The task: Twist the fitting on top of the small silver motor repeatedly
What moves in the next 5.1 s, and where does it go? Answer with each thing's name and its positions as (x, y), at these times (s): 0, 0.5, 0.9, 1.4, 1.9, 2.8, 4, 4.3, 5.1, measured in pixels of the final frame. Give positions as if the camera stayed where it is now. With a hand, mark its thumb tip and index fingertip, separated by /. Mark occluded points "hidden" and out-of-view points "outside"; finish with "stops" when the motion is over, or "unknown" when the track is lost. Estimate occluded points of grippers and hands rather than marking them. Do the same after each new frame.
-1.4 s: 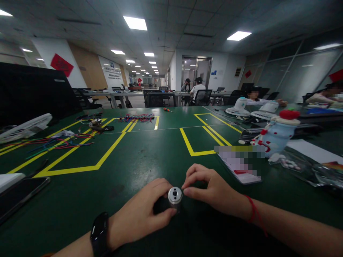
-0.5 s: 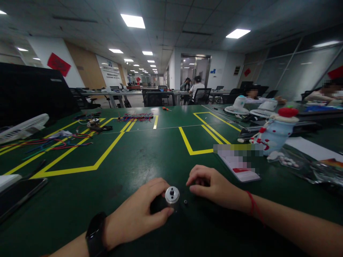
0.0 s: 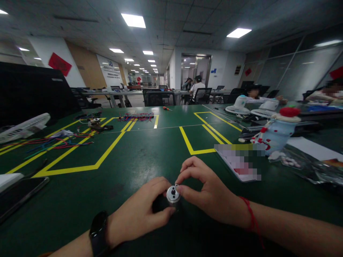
small metal ring fitting: (176, 185) (174, 191) (174, 191) (173, 190) (188, 204) (184, 184) (175, 192) (175, 192) (187, 204)
right hand: (179, 191)/(178, 186) (179, 188)/(178, 185) (191, 169)/(190, 170) (176, 193)/(174, 189) (193, 211)/(190, 206) (186, 187)/(184, 185) (191, 171)/(189, 171) (187, 193)/(184, 194) (193, 212)/(188, 205)

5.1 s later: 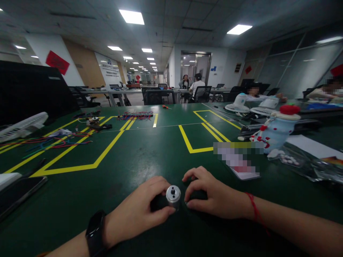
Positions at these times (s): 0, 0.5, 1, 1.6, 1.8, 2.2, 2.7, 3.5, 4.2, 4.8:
small metal ring fitting: (186, 203) (187, 204) (174, 189) (175, 191) (175, 191) (175, 191) (184, 184) (189, 199) (174, 188) (175, 190)
left hand: (173, 209)/(174, 202) (173, 209)/(173, 201) (174, 208)/(175, 200) (174, 209)/(175, 201) (174, 209)/(175, 201) (172, 213)/(177, 193) (174, 208)/(174, 200) (172, 208)/(172, 200) (175, 209)/(177, 200) (175, 208)/(175, 202)
right hand: (192, 211)/(187, 204) (193, 174)/(192, 176) (178, 190)/(176, 187) (193, 164)/(189, 173) (197, 159)/(194, 170) (185, 184)/(184, 185) (186, 187)/(186, 186) (192, 184)/(191, 184) (177, 193)/(174, 189) (189, 174)/(185, 173)

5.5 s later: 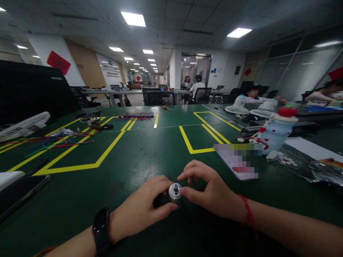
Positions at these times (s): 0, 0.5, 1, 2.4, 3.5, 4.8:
small metal ring fitting: (176, 188) (188, 196) (190, 199) (173, 190) stops
right hand: (182, 191)/(179, 183) (192, 200)/(189, 197) (196, 167)/(193, 168) (175, 196)/(173, 190) (190, 173)/(188, 175) (197, 175)/(194, 176)

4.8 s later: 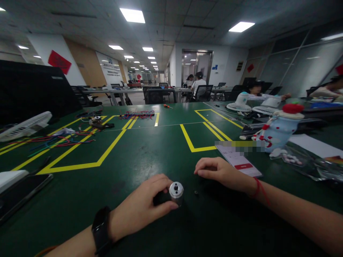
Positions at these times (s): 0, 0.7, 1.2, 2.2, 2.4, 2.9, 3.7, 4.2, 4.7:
small metal ring fitting: (196, 193) (178, 179) (177, 187) (190, 185) (190, 195) (193, 196) (181, 180) (177, 187) (177, 187)
right hand: (198, 174)/(195, 175) (181, 184)/(178, 181) (195, 166)/(193, 171) (192, 187)/(189, 184) (195, 203)/(190, 197) (194, 174)/(194, 177) (183, 184)/(182, 182) (192, 170)/(192, 175) (186, 186)/(185, 185)

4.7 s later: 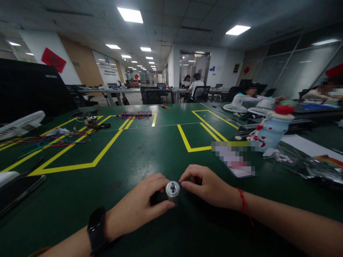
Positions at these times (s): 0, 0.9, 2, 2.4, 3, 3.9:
small metal ring fitting: (173, 186) (186, 193) (178, 180) (174, 187) stops
right hand: (182, 185)/(181, 184) (191, 199)/(186, 196) (180, 183)/(179, 181) (183, 176)/(182, 177) (185, 174)/(186, 180) (190, 200)/(183, 193)

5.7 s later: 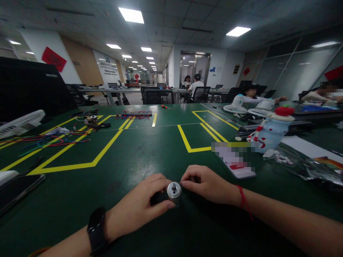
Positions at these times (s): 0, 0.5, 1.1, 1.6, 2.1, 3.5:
small metal ring fitting: (174, 187) (180, 182) (179, 208) (187, 199) stops
right hand: (183, 182)/(182, 185) (182, 186)/(180, 183) (184, 215)/(186, 207) (190, 204)/(187, 200) (191, 195)/(190, 190) (183, 179)/(182, 182)

